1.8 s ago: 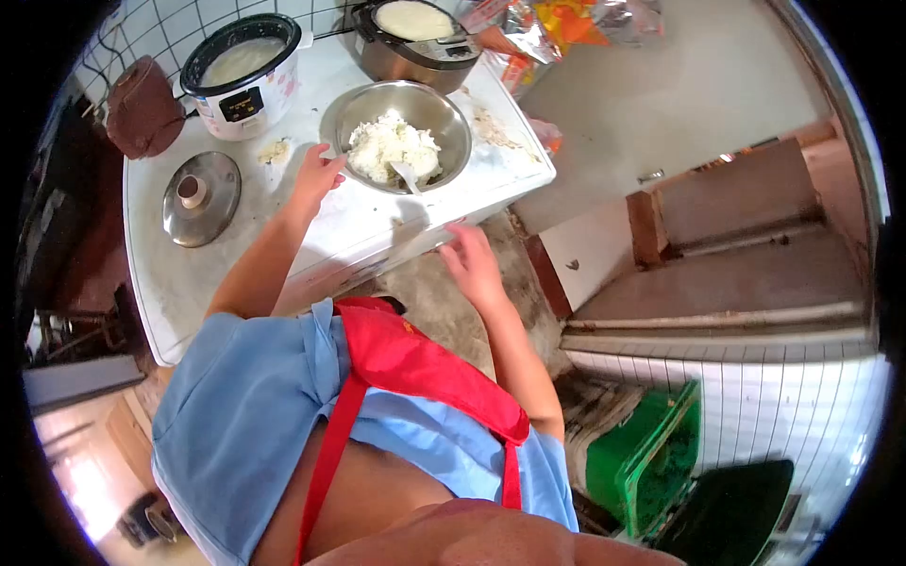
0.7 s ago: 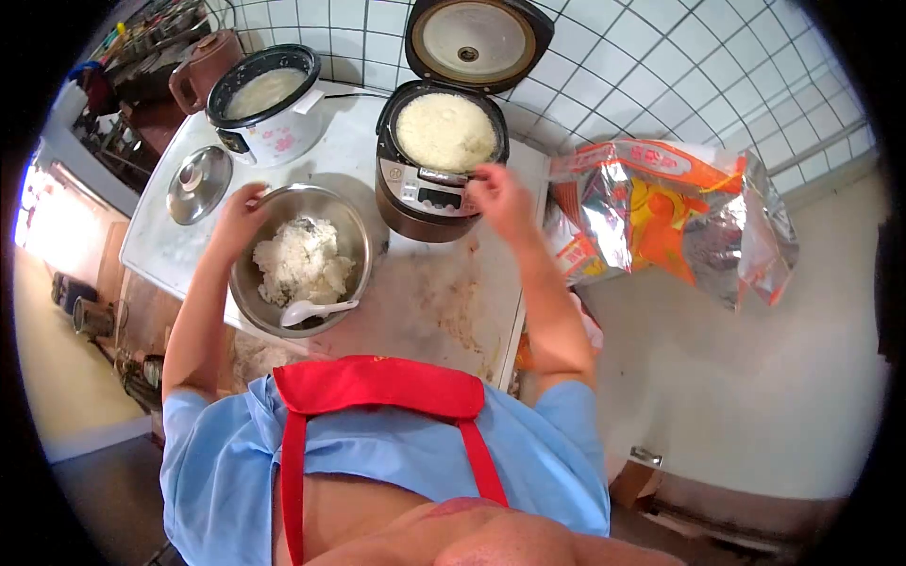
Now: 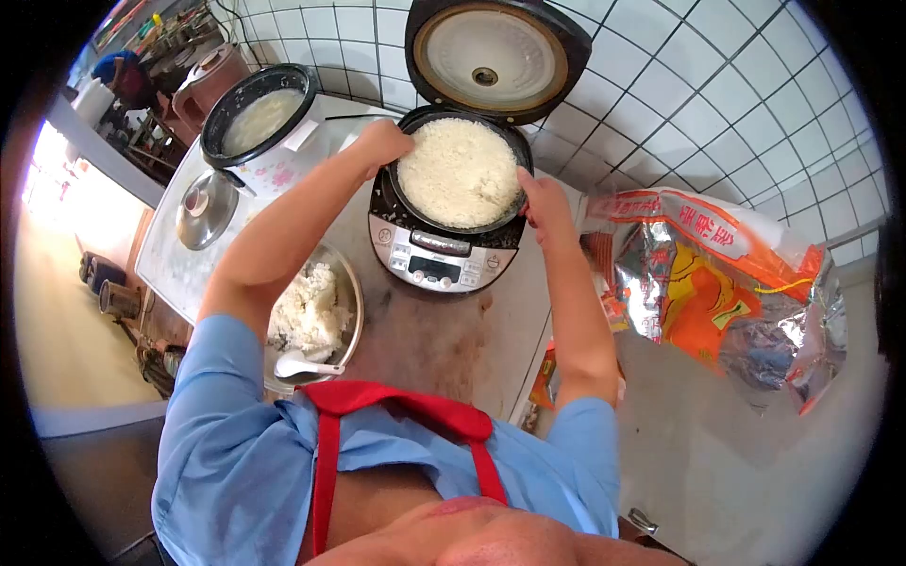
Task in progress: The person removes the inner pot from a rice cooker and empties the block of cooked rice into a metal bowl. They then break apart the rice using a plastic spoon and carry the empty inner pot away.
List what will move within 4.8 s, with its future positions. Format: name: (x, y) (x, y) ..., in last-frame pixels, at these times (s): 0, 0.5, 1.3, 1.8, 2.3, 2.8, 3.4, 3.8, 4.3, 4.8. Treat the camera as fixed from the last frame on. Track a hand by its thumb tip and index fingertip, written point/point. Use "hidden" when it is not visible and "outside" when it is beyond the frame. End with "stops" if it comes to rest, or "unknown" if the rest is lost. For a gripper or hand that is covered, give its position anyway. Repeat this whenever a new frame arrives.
white plastic rice spoon: (304, 365) (304, 365) (304, 365) (304, 365) (304, 365) (304, 365) (304, 365) (304, 365) (300, 361) (349, 336)
orange inner pot with black interior: (459, 174) (477, 120) (231, 360) (263, 323) (267, 314) (322, 376) (453, 408) (441, 399) (454, 391) (428, 408)
block of cooked rice: (457, 173) (489, 109) (155, 325) (205, 338) (247, 347) (282, 353) (445, 421) (429, 418) (413, 419) (413, 419)
left hand: (409, 146)/(402, 143) (280, 70)/outside (93, 404)/(99, 334) (221, 412)/(177, 315) (182, 335)/(197, 288) (195, 355)/(192, 308) (389, 383)/(418, 379) (378, 390)/(397, 368) (395, 378)/(397, 363) (364, 387)/(376, 365)
right hand: (516, 172)/(519, 193) (680, 200)/(653, 133) (292, 386)/(241, 314) (313, 314)/(280, 307) (300, 312)/(304, 309) (392, 386)/(371, 334) (538, 430)/(512, 393) (512, 391)/(504, 363) (322, 373)/(320, 362) (388, 385)/(371, 355)

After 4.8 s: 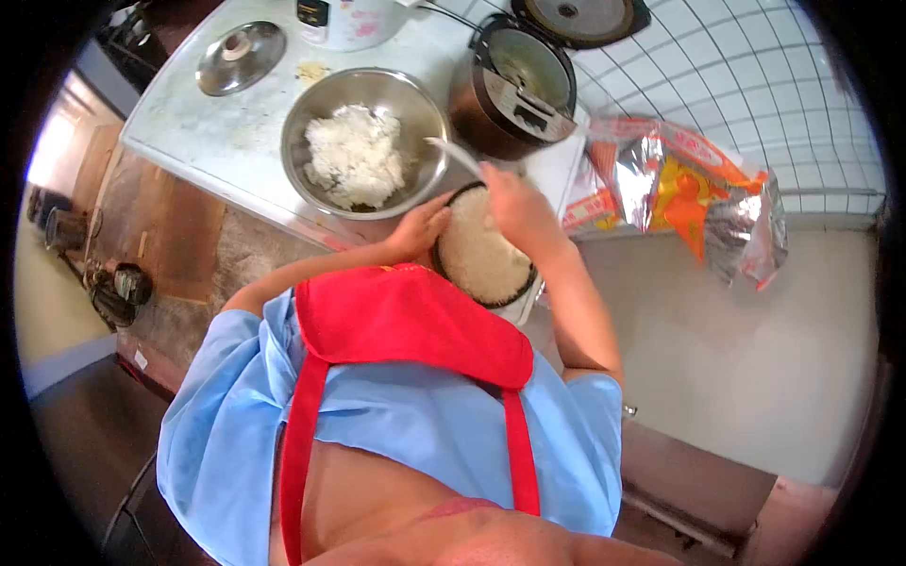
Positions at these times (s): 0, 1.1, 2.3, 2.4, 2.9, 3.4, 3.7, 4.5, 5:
white plastic rice spoon: (457, 154) (503, 192) (501, 188) (516, 190) (486, 207) (458, 210) (474, 213) (521, 224) (531, 203)
left hand: (447, 213)/(453, 197) (450, 213)/(459, 194) (449, 217)/(461, 198) (448, 216)/(460, 198) (448, 215)/(458, 196) (447, 216)/(458, 196) (446, 219)/(454, 202) (449, 219)/(461, 183) (473, 185)/(491, 170)
right hand: (498, 195)/(485, 168) (530, 226)/(522, 204) (537, 204)/(521, 199) (551, 208)/(532, 197) (525, 234)/(501, 214) (478, 212)/(472, 209) (484, 210)/(478, 208) (542, 247)/(534, 227) (538, 223)/(536, 204)

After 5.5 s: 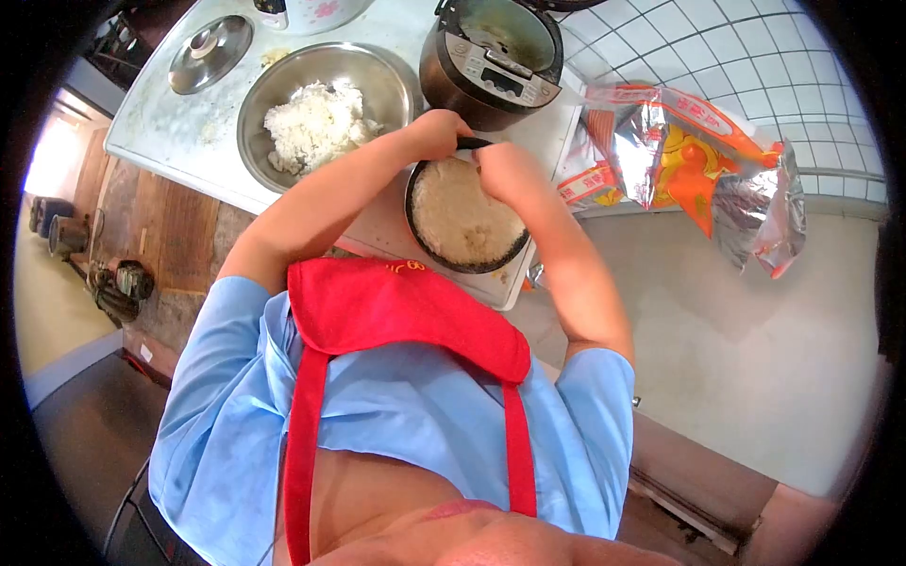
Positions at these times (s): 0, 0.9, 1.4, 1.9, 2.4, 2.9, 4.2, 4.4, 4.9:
white plastic rice spoon: (469, 156) (480, 156) (464, 176) (461, 171) (458, 167) (455, 185) (439, 161) (462, 172) (427, 188)
orange inner pot with black interior: (470, 207) (470, 207) (463, 217) (462, 221) (462, 223) (462, 222) (460, 214) stops
left hand: (445, 145)/(467, 141) (409, 195)/(420, 179) (422, 173)/(432, 167) (427, 171)/(444, 161) (403, 210)/(413, 174) (412, 209)/(428, 173) (402, 199)/(417, 167) (401, 207)/(406, 175) (402, 213)/(406, 181)
right hand: (490, 167)/(486, 166) (515, 176)/(504, 156) (495, 199)/(484, 182) (466, 168)/(464, 167) (484, 170)/(477, 167) (492, 210)/(479, 190) (474, 158)/(464, 153) (498, 188)/(482, 171) (467, 206)/(444, 194)

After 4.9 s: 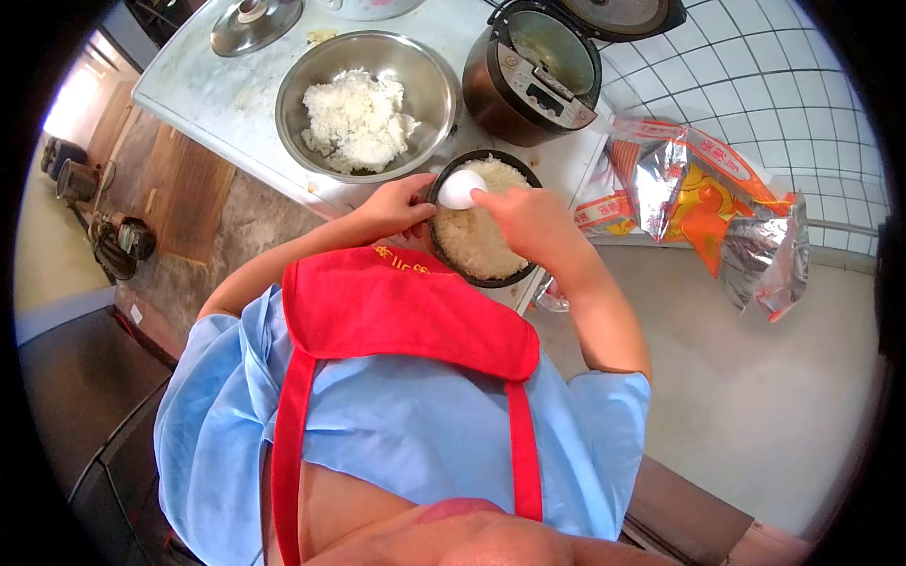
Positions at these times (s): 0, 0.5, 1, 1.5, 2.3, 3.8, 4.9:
white plastic rice spoon: (463, 190) (475, 194) (488, 198) (579, 212) hidden hidden hidden
orange inner pot with black interior: (484, 219) (486, 219) (487, 219) (491, 219) (486, 218) (602, 241) (352, 92)
block of cooked rice: (481, 226) (481, 226) (481, 226) (481, 226) (491, 223) (642, 296) hidden
left hand: (432, 211)/(439, 180) (430, 209)/(438, 180) (431, 209)/(434, 179) (433, 208)/(436, 178) (423, 218)/(426, 182) (515, 401)/(608, 27) (284, 69)/(318, 82)
right hand: (499, 213)/(479, 198) (465, 201)/(459, 200) (528, 230)/(512, 204) (566, 236)/(580, 224) (539, 229)/(544, 216) (633, 256)/(657, 186) (462, 61)/(421, 62)

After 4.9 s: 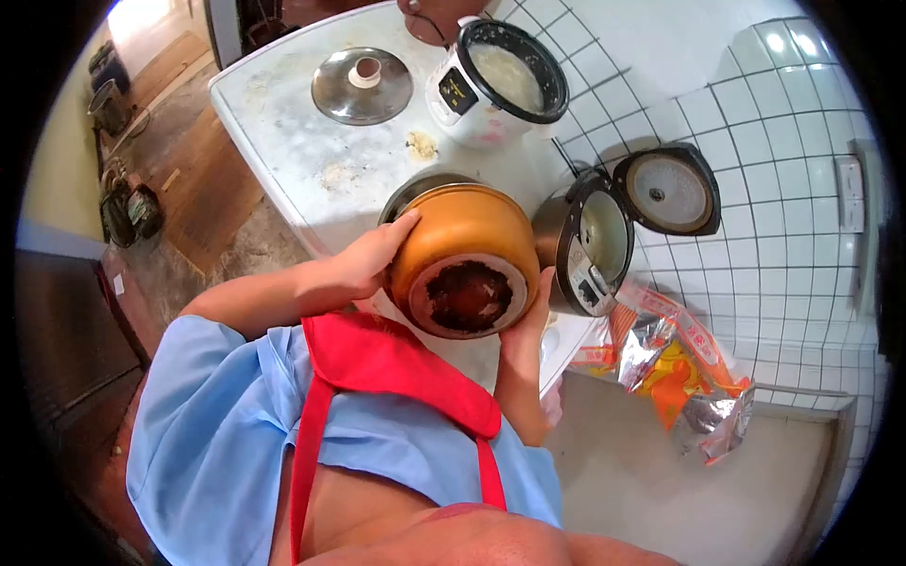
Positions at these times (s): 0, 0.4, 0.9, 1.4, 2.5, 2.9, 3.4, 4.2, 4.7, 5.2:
white plastic rice spoon: hidden hidden hidden hidden hidden hidden hidden (545, 340) (536, 341) (500, 269)
orange inner pot with black interior: (463, 260) (464, 264) (459, 262) (464, 262) (492, 274) (564, 239) (480, 247) (310, 157) stops
left hand: (415, 211)/(434, 232) (436, 243)/(408, 224) (446, 230)/(413, 225) (453, 228)/(419, 224) (484, 249)/(454, 220) (531, 130)/(533, 80) (413, 210)/(429, 178) (264, 165)/(264, 149) (295, 192)/(289, 160) (374, 251)/(371, 222)
right hand: (555, 269)/(520, 248) (541, 272)/(512, 260) (542, 268)/(514, 257) (550, 270)/(518, 257) (595, 296)/(562, 275) (686, 321)/(660, 258) (580, 339)/(616, 269) (537, 365)/(545, 364) (534, 366)/(538, 363) (522, 293)/(525, 289)

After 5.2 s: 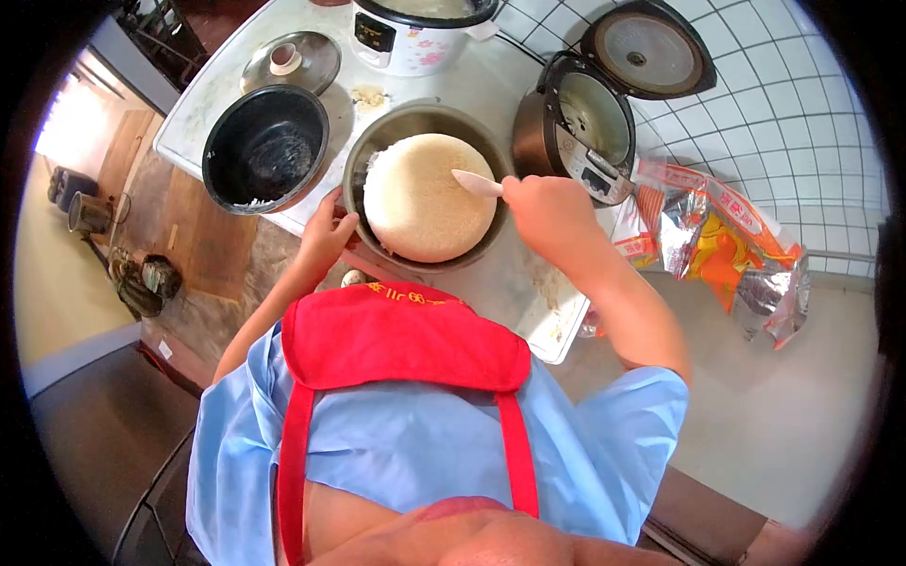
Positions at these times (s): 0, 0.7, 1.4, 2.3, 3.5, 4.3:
white plastic rice spoon: (478, 184) (482, 167) (492, 187) (552, 211) (439, 134) (429, 155)
right hand: (511, 201)/(515, 196) (497, 171)/(507, 169) (527, 200)/(526, 194) (535, 229)/(541, 221) (467, 139)/(480, 140) (466, 146)/(468, 145)

